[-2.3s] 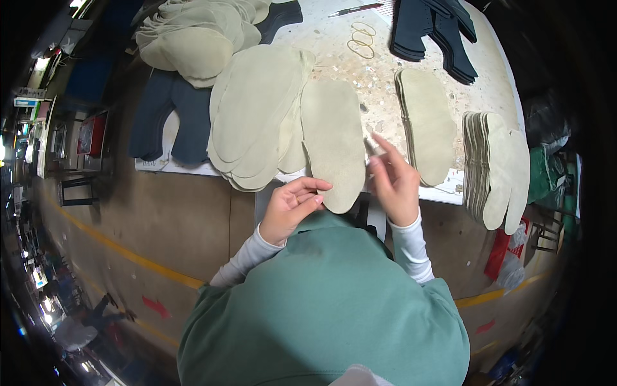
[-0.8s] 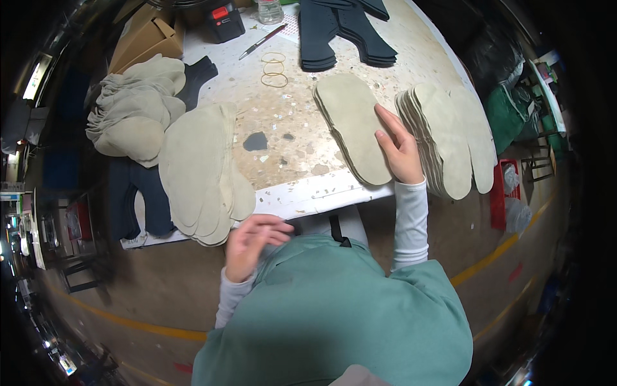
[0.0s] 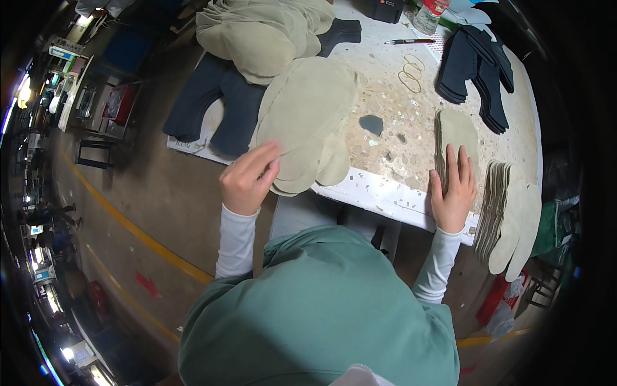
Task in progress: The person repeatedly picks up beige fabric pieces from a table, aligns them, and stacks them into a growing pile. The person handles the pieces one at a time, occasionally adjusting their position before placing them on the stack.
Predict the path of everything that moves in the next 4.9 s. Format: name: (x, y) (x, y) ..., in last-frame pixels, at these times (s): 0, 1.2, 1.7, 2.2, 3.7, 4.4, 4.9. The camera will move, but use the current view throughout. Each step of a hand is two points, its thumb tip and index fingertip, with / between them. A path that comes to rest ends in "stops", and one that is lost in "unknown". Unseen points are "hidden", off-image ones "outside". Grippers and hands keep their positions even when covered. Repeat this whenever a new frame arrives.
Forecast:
beige fabric insole piece: (304, 116) (422, 161) (429, 166) (384, 168) (463, 164) stops
beige fabric insole piece: hidden (369, 150) (372, 149) (347, 182) hidden hidden hidden
left hand: (276, 157)/(277, 145) (335, 206)/(344, 200) (359, 185)/(357, 153) (346, 202)/(354, 186) (360, 212)/(370, 212) (255, 156)/(250, 143) (301, 178)/(301, 162)
right hand: (436, 173)/(450, 147) (428, 176)/(445, 143) (407, 195)/(430, 162) (376, 211)/(389, 165) (464, 180)/(475, 159) (429, 175)/(447, 145) (401, 173)/(403, 152)

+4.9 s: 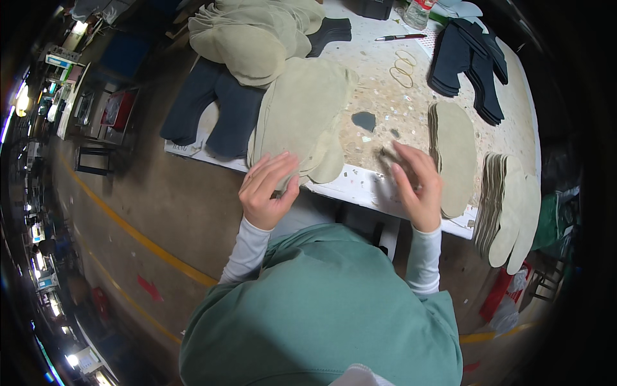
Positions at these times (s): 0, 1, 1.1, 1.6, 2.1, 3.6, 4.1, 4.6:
beige fabric insole piece: (299, 116) (358, 144) (359, 143) (380, 148) (402, 164) (384, 175) (451, 155) (451, 157)
beige fabric insole piece: hidden (342, 208) (343, 208) (340, 151) (352, 152) hidden hidden hidden
left hand: (296, 176)/(295, 161) (327, 203)/(332, 213) (329, 203)/(333, 213) (327, 205)/(333, 211) (326, 185)/(326, 157) (359, 222)/(370, 215) (349, 197)/(360, 192) (262, 150)/(271, 138)
right hand: (395, 168)/(397, 147) (370, 172)/(382, 141) (371, 176)/(382, 145) (390, 175)/(400, 145) (399, 199)/(411, 167) (403, 183)/(398, 147) (464, 165)/(472, 144) (465, 170)/(473, 145)

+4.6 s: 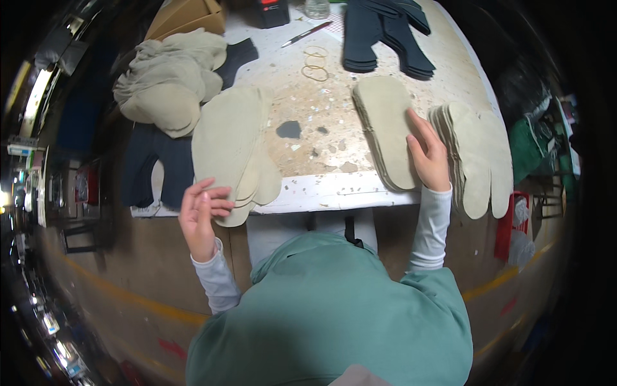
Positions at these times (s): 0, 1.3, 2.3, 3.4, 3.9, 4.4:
beige fabric insole piece: (227, 145) (222, 146) (311, 159) (303, 174) (303, 184) (332, 173)
beige fabric insole piece: hidden hidden hidden (290, 206) (281, 192) (307, 123)
left hand: (205, 192)/(212, 178) (225, 192)/(220, 187) (293, 184)/(290, 158) (288, 216)/(296, 203) (289, 218)/(296, 204) (312, 219)/(323, 210)
right hand: (410, 137)/(409, 109) (315, 175)/(309, 150) (347, 169)/(341, 143) (334, 212)/(328, 170) (327, 223)/(321, 188) (357, 167)/(331, 142)

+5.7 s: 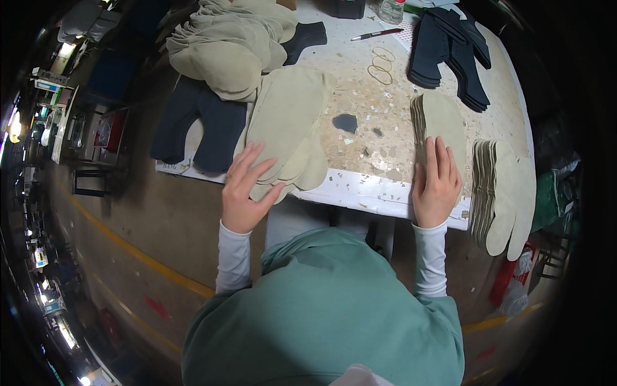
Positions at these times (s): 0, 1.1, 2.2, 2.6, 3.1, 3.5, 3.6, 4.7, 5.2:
beige fabric insole piece: (287, 118) (329, 147) (384, 161) (389, 156) (352, 173) (353, 176) (358, 179) (450, 149) (447, 146)
beige fabric insole piece: hidden hidden (332, 157) (342, 170) hidden hidden hidden hidden hidden
left hand: (275, 181)/(271, 161) (310, 198)/(310, 197) (309, 197)/(308, 173) (332, 212)/(333, 183) (337, 210)/(340, 190) (342, 218)/(343, 192) (348, 224)/(350, 196) (342, 212)/(352, 206) (310, 193)/(323, 186)
right hand: (422, 165)/(431, 139) (346, 162)/(349, 126) (388, 202)/(391, 177) (396, 204)/(392, 169) (353, 228)/(368, 182) (383, 200)/(392, 168) (386, 199)/(390, 169) (455, 176)/(463, 153) (421, 191)/(434, 159)

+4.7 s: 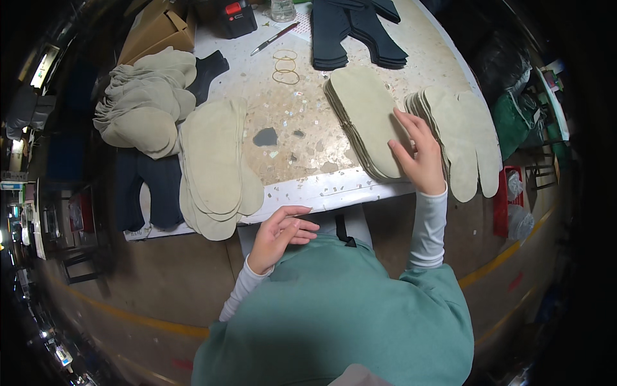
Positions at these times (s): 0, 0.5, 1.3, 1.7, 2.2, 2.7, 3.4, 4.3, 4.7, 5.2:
beige fabric insole piece: (214, 156) (214, 156) (219, 156) (240, 176) (276, 161) (274, 156) (274, 156) (277, 165) (269, 202) (258, 182)
beige fabric insole piece: hidden hidden hidden (196, 166) (196, 166) (203, 164) (258, 173) (323, 157) (272, 165) (273, 176)
left hand: (297, 221)/(305, 211) (256, 217)/(267, 204) (210, 188)/(199, 182) (241, 217)/(235, 194) (227, 210)/(232, 208) (223, 207)/(216, 199) (271, 229)/(274, 228) (282, 215)/(272, 207) (277, 218)/(274, 197) (278, 215)/(279, 198)
right hand: (396, 142)/(395, 116) (366, 171)/(366, 135) (304, 186)/(294, 169) (262, 178)/(250, 149) (295, 190)/(288, 181) (283, 202)/(273, 190) (299, 175)/(282, 147) (339, 168)/(342, 114) (298, 173)/(293, 123) (305, 198)/(297, 157)

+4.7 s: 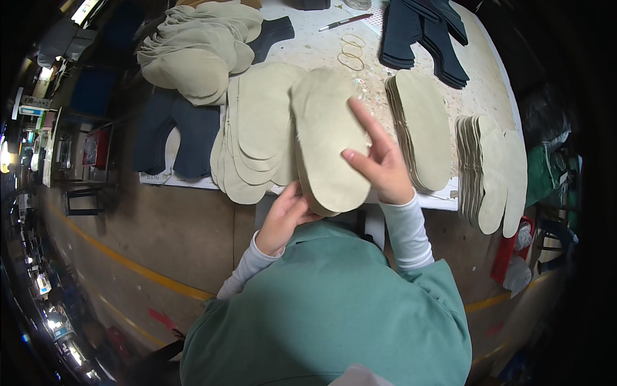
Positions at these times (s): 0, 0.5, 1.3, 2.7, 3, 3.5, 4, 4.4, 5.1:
beige fabric insole piece: (305, 179) (298, 156) hidden hidden hidden hidden hidden hidden hidden
beige fabric insole piece: (331, 140) (322, 153) (395, 121) (427, 126) (423, 123) stops
beige fabric insole piece: (265, 109) (265, 109) (265, 109) (265, 109) (265, 109) (265, 109) (270, 109) (307, 132) (347, 129)
beige fabric insole piece: hidden hidden hidden hidden hidden hidden hidden (317, 199) (307, 146)
left hand: (307, 196)/(308, 175) (309, 194)/(313, 177) (333, 200)/(343, 192) (402, 208)/(426, 179) (405, 208)/(429, 179) (284, 165)/(287, 144) (274, 154)/(275, 145) (299, 199)/(300, 193) (299, 200)/(308, 204)
right hand: (346, 157)/(352, 107) (340, 184)/(344, 142) (410, 129)/(390, 87) (404, 109)/(400, 83) (420, 128)/(427, 100) (407, 148)/(414, 116) (333, 149)/(329, 122) (333, 146)/(333, 119) (380, 138)/(382, 109)

